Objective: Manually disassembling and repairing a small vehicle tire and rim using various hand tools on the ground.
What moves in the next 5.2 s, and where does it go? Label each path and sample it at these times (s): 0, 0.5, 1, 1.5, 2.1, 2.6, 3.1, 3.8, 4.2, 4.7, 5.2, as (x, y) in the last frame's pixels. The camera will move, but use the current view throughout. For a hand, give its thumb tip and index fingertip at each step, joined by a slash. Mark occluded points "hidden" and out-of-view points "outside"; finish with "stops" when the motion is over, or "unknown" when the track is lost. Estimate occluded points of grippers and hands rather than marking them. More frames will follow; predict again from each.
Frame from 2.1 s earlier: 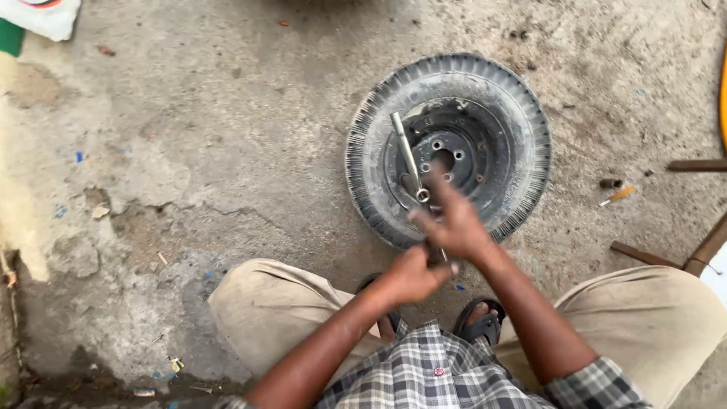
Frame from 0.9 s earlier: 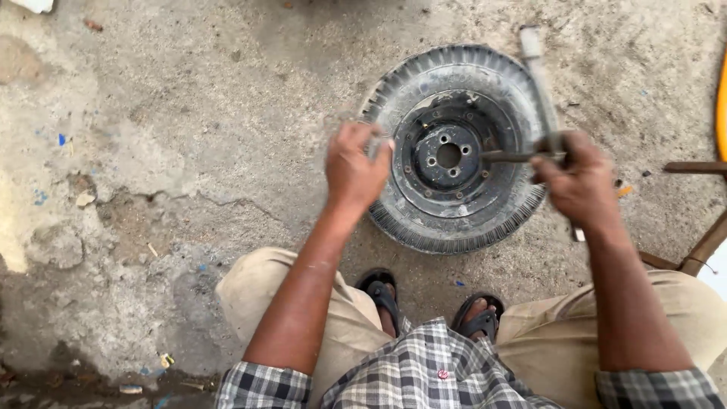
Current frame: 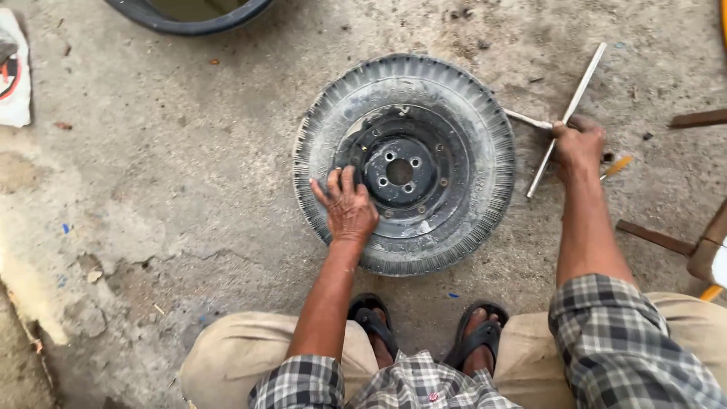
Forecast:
metal T-handle socket wrench: (562, 126) (544, 142) stops
left hand: (364, 197)/(361, 194) (362, 196)/(359, 193) (365, 196)/(361, 192) (363, 195)/(362, 197) (365, 196)/(363, 196) (382, 205)/(376, 198) (394, 211)/(383, 205) stops
right hand: (558, 120)/(561, 119) (420, 207)/(424, 203) (419, 212)/(423, 211) (416, 216)/(420, 212) (418, 205)/(421, 210) (420, 205)/(427, 213) (413, 202)/(420, 202) (436, 185)/(442, 183) stops

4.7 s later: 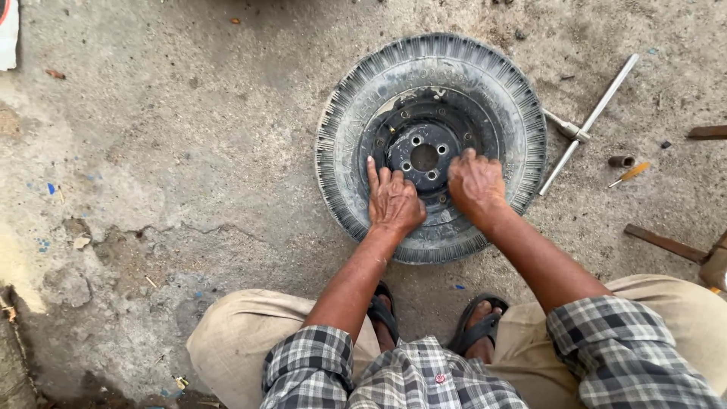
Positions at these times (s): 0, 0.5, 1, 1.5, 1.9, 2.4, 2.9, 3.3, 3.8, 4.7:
left hand: (411, 199)/(402, 193) (412, 200)/(401, 193) (411, 200)/(401, 195) (366, 176)/(343, 166) (359, 175)/(323, 168) (358, 176)/(321, 168) (357, 178)/(320, 170) (356, 178)/(320, 169) (355, 174)/(319, 169) (405, 157)/(414, 151)
right hand: (461, 172)/(468, 168) (460, 172)/(467, 169) (465, 172)/(468, 166) (422, 203)/(415, 194) (418, 208)/(404, 204) (419, 211)/(405, 206) (413, 208)/(404, 208) (420, 185)/(418, 178) (430, 175)/(415, 169) (433, 164)/(423, 161)

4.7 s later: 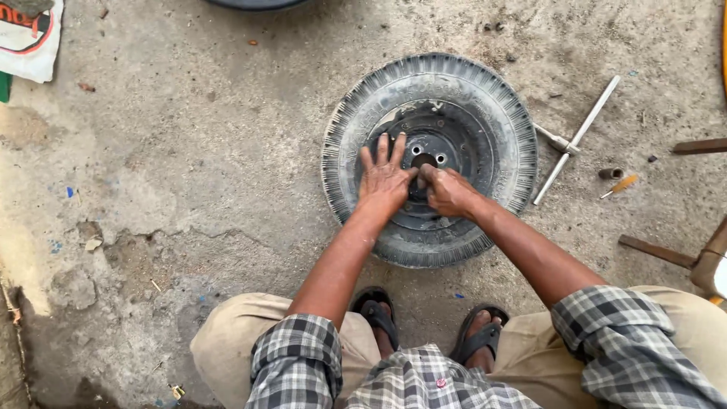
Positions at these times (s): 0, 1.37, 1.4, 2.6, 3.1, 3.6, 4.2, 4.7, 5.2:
left hand: (409, 178)/(417, 173) (414, 165)/(417, 164) stops
right hand: (434, 185)/(425, 182) (425, 206)/(411, 201) (425, 205)/(411, 201) (421, 205)/(404, 200) stops

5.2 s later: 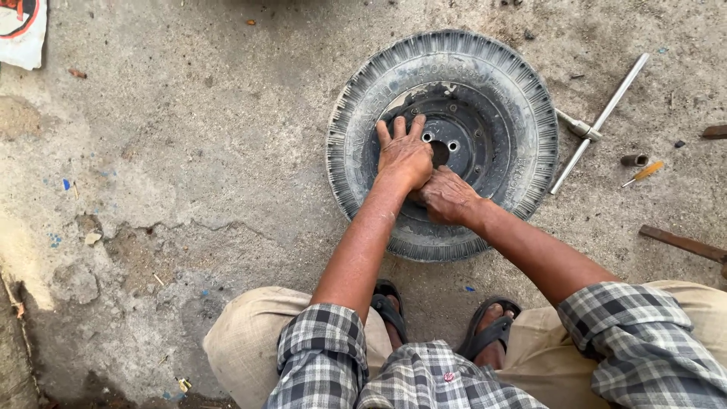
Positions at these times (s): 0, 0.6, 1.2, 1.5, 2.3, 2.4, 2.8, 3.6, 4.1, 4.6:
right hand: (431, 200)/(412, 196) (427, 199)/(407, 196) (421, 200)/(407, 198) (418, 208)/(403, 197) (390, 193)/(399, 177) (389, 194)/(399, 173) (390, 198)/(398, 181) (454, 191)/(460, 197) (474, 151)/(485, 157) (462, 109)/(473, 113)

